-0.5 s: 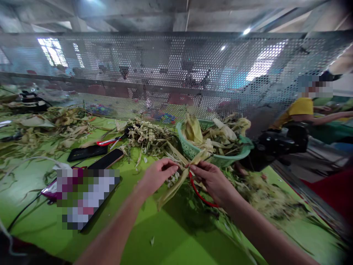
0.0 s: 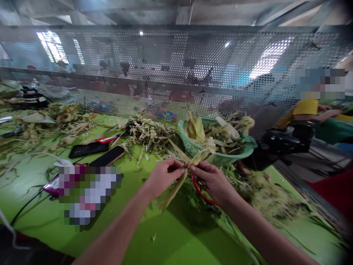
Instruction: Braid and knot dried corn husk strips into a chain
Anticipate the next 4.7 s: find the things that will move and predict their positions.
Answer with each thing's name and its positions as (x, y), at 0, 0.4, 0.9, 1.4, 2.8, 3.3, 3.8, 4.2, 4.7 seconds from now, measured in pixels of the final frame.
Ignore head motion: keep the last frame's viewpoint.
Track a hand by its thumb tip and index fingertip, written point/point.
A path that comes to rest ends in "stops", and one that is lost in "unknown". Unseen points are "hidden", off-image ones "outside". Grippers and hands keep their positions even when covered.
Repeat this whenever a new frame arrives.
knotted corn husk strip with a broad tail: (183, 177) (181, 175) (191, 184) (188, 186) (190, 201) (198, 206) (199, 201) (199, 207) (198, 205)
left hand: (185, 171)/(183, 171) (183, 167)/(183, 169) (186, 172)/(188, 174) (188, 173)/(187, 166) (185, 165)/(182, 167) (190, 172)/(182, 171) (188, 170)/(183, 168) (190, 171)/(184, 169) (188, 172)/(181, 169)
right hand: (190, 167)/(187, 167) (188, 167)/(187, 168) (190, 165)/(191, 172) (192, 165)/(193, 168) (191, 169)/(190, 170) (191, 170)/(189, 173) (194, 168)/(190, 172) (192, 171)/(188, 169) (194, 176)/(191, 177)

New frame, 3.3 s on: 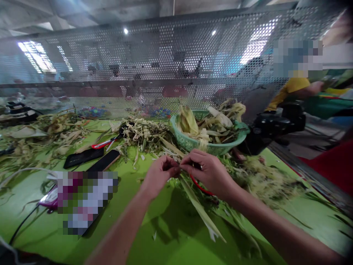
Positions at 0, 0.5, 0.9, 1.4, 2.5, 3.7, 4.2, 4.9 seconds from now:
knotted corn husk strip with a broad tail: (193, 199) (193, 194) (194, 200) (194, 198) (174, 191) (173, 176) stops
left hand: (183, 167)/(176, 167) (181, 164)/(176, 164) (182, 165)/(177, 165) (181, 167)/(175, 165) (174, 167)/(179, 164) (171, 158)/(171, 159) (173, 159)/(171, 159) (175, 161)/(173, 160)
right hand: (183, 165)/(182, 168) (186, 163)/(182, 167) (185, 165)/(181, 164) (187, 169)/(185, 172) (186, 169)/(184, 170) (190, 166)/(189, 167) (182, 160)/(184, 165) (183, 162)/(185, 166)

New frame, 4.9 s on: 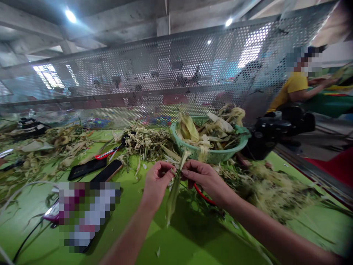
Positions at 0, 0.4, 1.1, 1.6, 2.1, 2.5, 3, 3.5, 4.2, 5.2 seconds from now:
knotted corn husk strip with a broad tail: (175, 185) (177, 190) (172, 194) (172, 196) (173, 194) (181, 202) (181, 199) (182, 199) (181, 200) (187, 199)
left hand: (175, 170)/(173, 169) (175, 170)/(174, 172) (179, 174)/(175, 172) (179, 178)/(179, 174) (177, 174)/(176, 172) (179, 175)/(177, 174) (180, 177)/(178, 174) (181, 178)/(178, 175) (175, 177)/(178, 172) (181, 177)/(175, 172)

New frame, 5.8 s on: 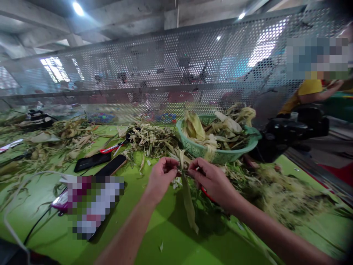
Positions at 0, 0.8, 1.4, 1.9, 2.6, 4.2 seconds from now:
knotted corn husk strip with a broad tail: (186, 191) (176, 187) (177, 186) (179, 187) (156, 179) (153, 174)
left hand: (178, 169)/(177, 163) (178, 169)/(176, 166) (183, 169)/(181, 179) (177, 163)/(182, 172) (160, 156)/(161, 161) (154, 155)/(154, 155)
right hand: (190, 170)/(192, 173) (187, 172)/(186, 176) (188, 171)/(186, 176) (188, 172)/(188, 178) (193, 189)/(190, 191) unknown

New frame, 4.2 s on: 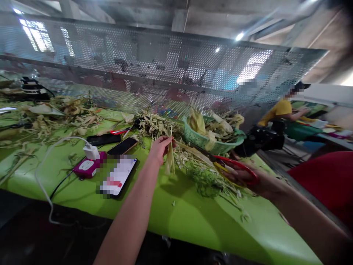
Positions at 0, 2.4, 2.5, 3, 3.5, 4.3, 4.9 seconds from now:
knotted corn husk strip with a broad tail: (170, 153) (176, 158) (176, 158) (173, 155) (173, 152) hidden hidden
scissors with red and yellow handles: hidden (196, 161) (196, 160) (212, 165) (231, 182) (239, 184) (239, 184)
narrow forked corn husk strip: hidden hidden hidden hidden hidden (195, 153) (207, 151)
left hand: (173, 138)/(172, 138) (176, 141)/(173, 140) (176, 141)/(174, 140) (173, 138)/(172, 138) (176, 137)/(172, 138) (178, 136)/(166, 121) (198, 153)/(199, 158)

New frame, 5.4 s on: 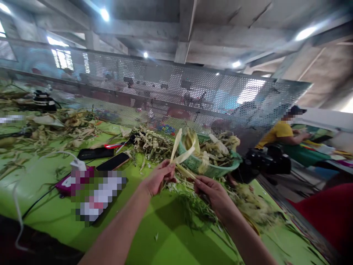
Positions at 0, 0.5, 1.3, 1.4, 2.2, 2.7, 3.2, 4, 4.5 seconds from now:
narrow forked corn husk strip: (176, 161) (174, 163) (180, 169) (177, 167) (173, 167) (174, 165) (181, 167) (171, 161) (164, 159)
left hand: (176, 165)/(173, 168) (175, 163)/(174, 168) (181, 169)/(182, 177) (178, 166)/(178, 174) (173, 161)/(177, 170) (173, 161)/(177, 171) (181, 169)/(182, 178) (174, 164)/(175, 171) (167, 158)/(167, 165)
right hand: (195, 179)/(189, 183) (195, 178)/(193, 171) (202, 177)/(203, 175) (200, 181)/(198, 180) (186, 192)/(183, 192) (194, 186)/(191, 184) (196, 172)/(191, 169) (181, 167)/(179, 161) (190, 167)/(190, 164)

